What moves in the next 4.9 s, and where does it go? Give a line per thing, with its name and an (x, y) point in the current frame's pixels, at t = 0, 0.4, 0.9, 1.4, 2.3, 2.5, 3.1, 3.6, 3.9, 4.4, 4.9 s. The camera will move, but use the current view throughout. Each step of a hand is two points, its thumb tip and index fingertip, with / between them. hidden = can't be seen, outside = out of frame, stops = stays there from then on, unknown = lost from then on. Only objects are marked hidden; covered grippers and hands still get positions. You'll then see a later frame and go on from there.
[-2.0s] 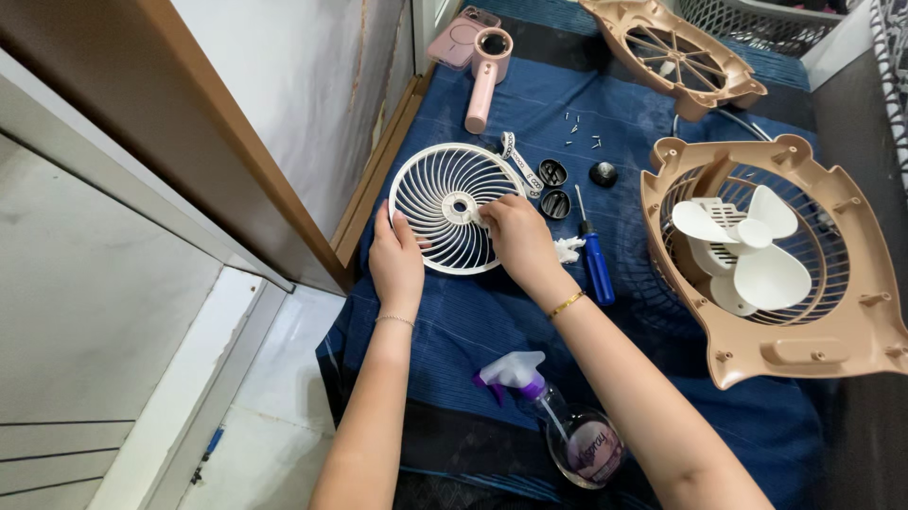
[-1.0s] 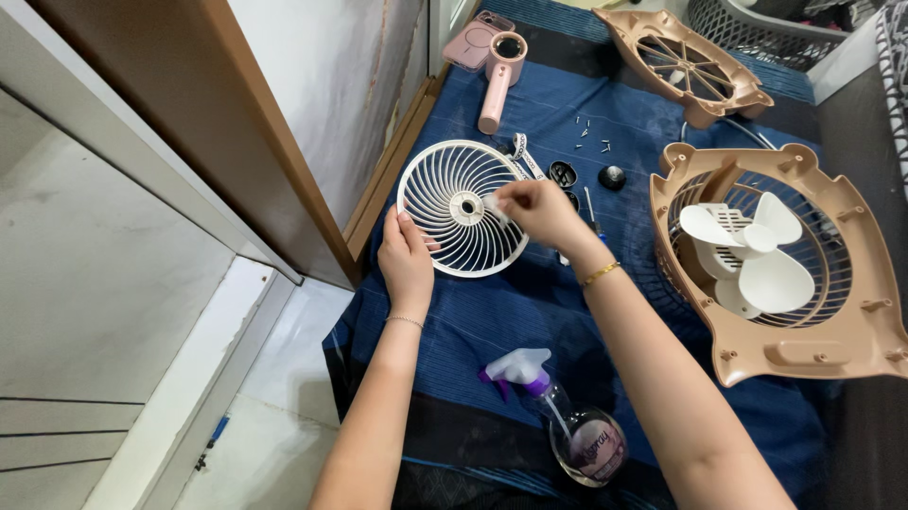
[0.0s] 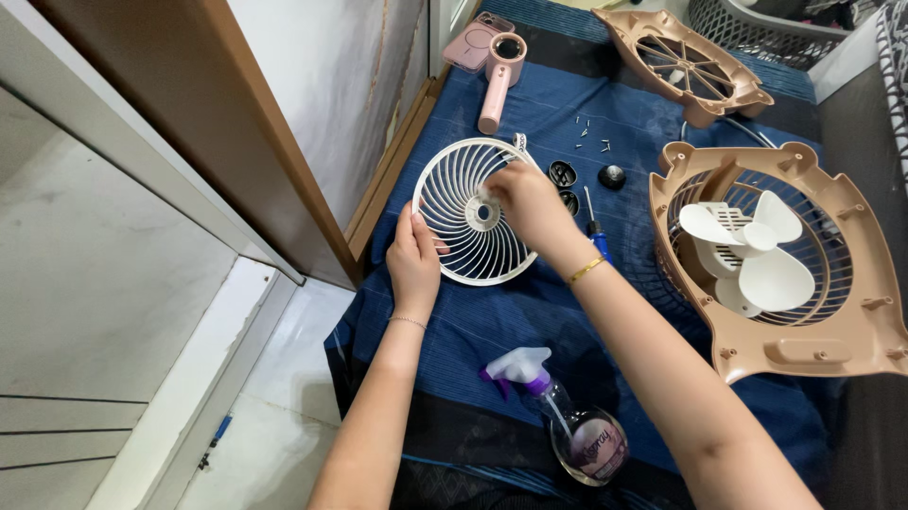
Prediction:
crumpled white tissue: (487, 193) (491, 203) (507, 195) hidden hidden (465, 233) (467, 226) (476, 225) (489, 221) (511, 215) (492, 227)
right hand: (494, 190)/(488, 186) (505, 210)/(489, 201) (517, 197)/(514, 191) (495, 217)/(482, 208) (479, 238)/(466, 221) (475, 240)/(471, 231) (475, 232)/(470, 220) (493, 232)/(487, 228) (485, 247)/(474, 233) (522, 214)/(537, 217) (494, 225)/(508, 223)

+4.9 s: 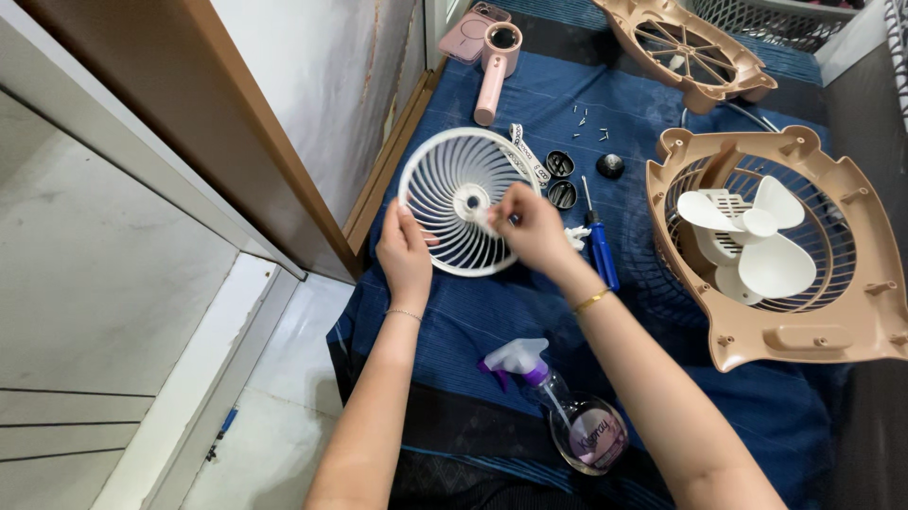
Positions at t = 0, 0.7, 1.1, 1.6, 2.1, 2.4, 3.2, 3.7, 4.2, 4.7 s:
round white fan grille: (471, 201) (427, 178) (423, 173) (421, 173) (414, 171) (407, 169) (476, 181) (419, 188) (452, 198) (452, 198)
crumpled white tissue: (487, 218) (558, 201) (546, 200) (538, 201) (497, 193) (498, 169) stops
crumpled white tissue: (576, 237) (576, 237) (578, 241) (533, 215) (495, 210) (502, 184) stops
left hand: (406, 209)/(412, 193) (365, 218)/(367, 198) (363, 217)/(367, 199) (363, 219)/(365, 200) (359, 224)/(361, 205) (355, 225)/(352, 205) (416, 221)/(418, 211) (379, 228)/(369, 218) (438, 237)/(418, 232) (558, 283)/(561, 280)
right hand: (489, 216)/(502, 214) (566, 194)/(569, 188) (586, 249)/(571, 231) (548, 210)/(542, 189) (510, 209)/(502, 201) (531, 168)/(517, 144) (597, 287)/(591, 267) (611, 302)/(601, 284) (599, 301)/(594, 282) (754, 302)/(756, 283)

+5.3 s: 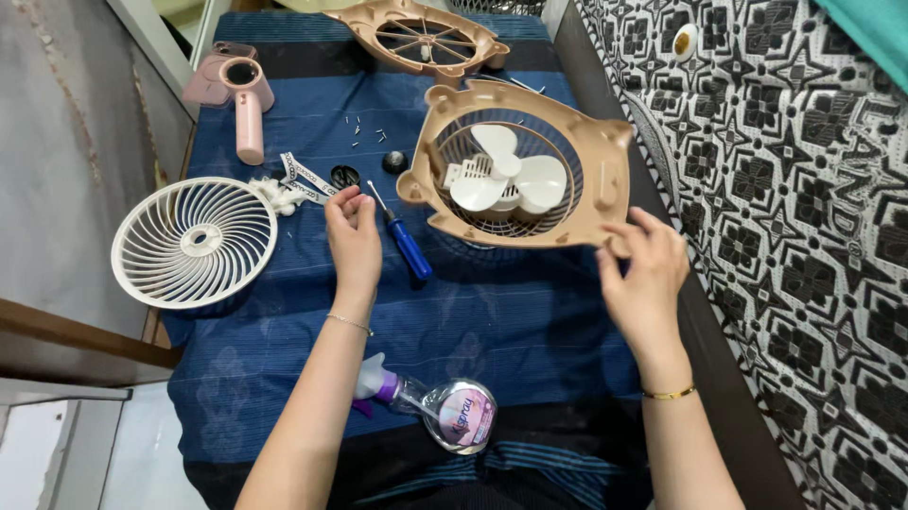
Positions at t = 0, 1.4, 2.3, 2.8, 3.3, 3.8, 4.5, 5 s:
tan fan housing with white blades: (511, 170) (510, 171) (493, 145) (494, 159) (498, 170) (508, 172) (505, 162) (503, 155)
blue-handled screwdriver: (403, 239) (561, 247) (638, 142) (642, 145) (563, 234) (540, 210) (536, 140) (528, 129)
left hand: (369, 197)/(358, 188) (395, 104)/(392, 111) (382, 163)/(390, 162) (387, 116)/(397, 101) (392, 153)/(399, 134) (412, 162)/(413, 137) (408, 155)/(412, 136) (415, 152)/(418, 133)
right hand: (599, 247)/(607, 224) (552, 278)/(534, 271) (611, 139)/(592, 160) (616, 136)/(594, 151) (544, 245)/(554, 246) (527, 224)/(541, 231) (533, 157)/(557, 170) (529, 153)/(551, 147)

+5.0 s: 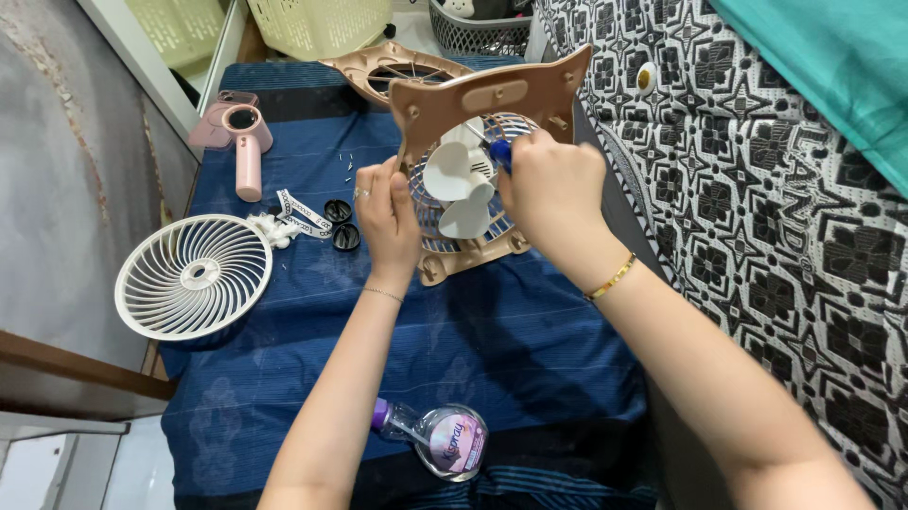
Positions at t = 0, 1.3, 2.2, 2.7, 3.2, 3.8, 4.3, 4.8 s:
blue-handled screwdriver: (501, 152) (505, 170) (508, 203) (509, 198) (501, 192) (492, 172) (485, 167) (499, 175)
left hand: (400, 176)/(403, 159) (506, 70)/(493, 82) (496, 84)/(501, 66) (524, 80)/(492, 78) (508, 91)/(483, 90) (516, 102)/(489, 90) stops
right hand: (505, 173)/(526, 167) (499, 186)/(516, 151) (510, 191)/(491, 196) (517, 209)/(504, 217) (507, 200)/(488, 200) (488, 201)/(508, 193) (489, 203)/(486, 160) (498, 201)/(492, 174)

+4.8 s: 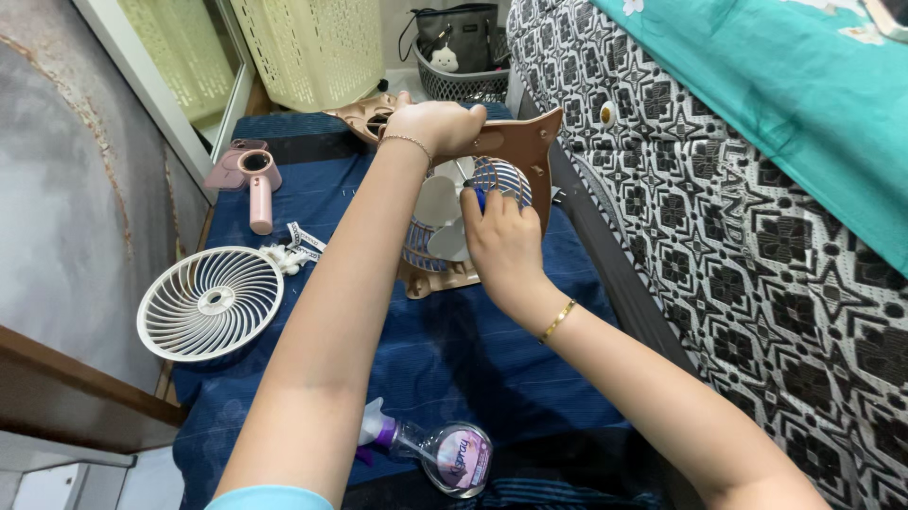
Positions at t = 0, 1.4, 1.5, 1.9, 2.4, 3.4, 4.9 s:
tan fan housing with white blades: (467, 204) (463, 202) (468, 203) (466, 201) (466, 202) (463, 201) (448, 157)
blue-handled screwdriver: (478, 198) (487, 194) (492, 203) (492, 204) (491, 205) (483, 226) (533, 245)
left hand: (489, 137)/(471, 129) (471, 109)/(456, 127) (477, 109)/(460, 127) (512, 116)/(484, 140) (511, 114)/(481, 140) (508, 120)/(465, 138) (444, 71)/(426, 91)
right hand: (478, 220)/(473, 197) (488, 203)/(499, 190) (490, 199)/(498, 191) (492, 211)/(495, 178) (484, 197)/(489, 203) (488, 209)/(490, 230) (500, 169)/(501, 170)

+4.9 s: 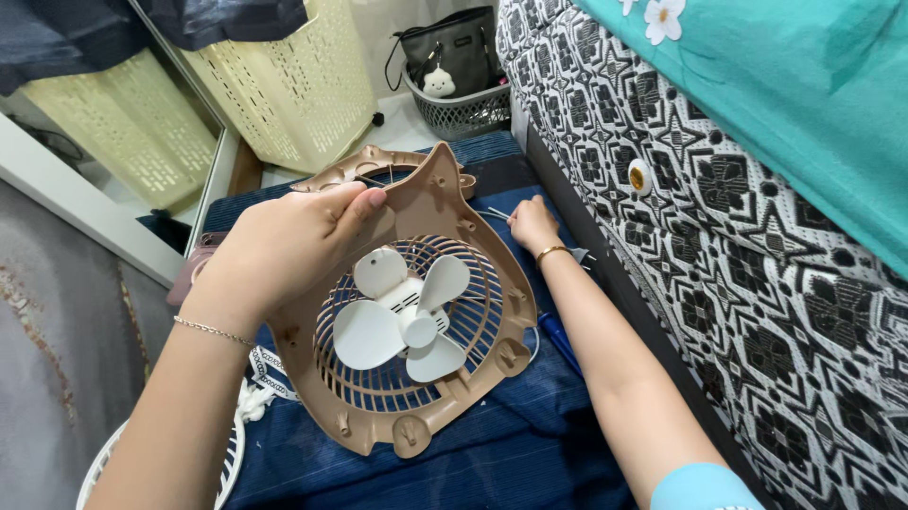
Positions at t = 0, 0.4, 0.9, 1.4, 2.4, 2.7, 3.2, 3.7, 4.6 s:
tan fan housing with white blades: (407, 312) (401, 309) (400, 348) (410, 360) (424, 361) (426, 359) (426, 362) (430, 370) (401, 372)
thin metal tool: (502, 215) (477, 241) (397, 320) (396, 311) hidden hidden hidden hidden (489, 386)
left hand: (377, 199)/(366, 217) (367, 191)/(365, 194) (375, 222)/(373, 227) (403, 235)/(390, 253) (442, 240)/(418, 255) (437, 238)/(415, 255) (429, 242)/(408, 258) (452, 247)/(427, 263) (383, 263)/(385, 268)
right hand: (512, 224)/(513, 226) (555, 210)/(550, 211) (416, 320)/(428, 317) (413, 316)/(425, 318) (434, 314)/(431, 298) (410, 314)/(421, 302) (414, 304)/(420, 305) (421, 304)/(418, 304) (496, 370)/(499, 367)

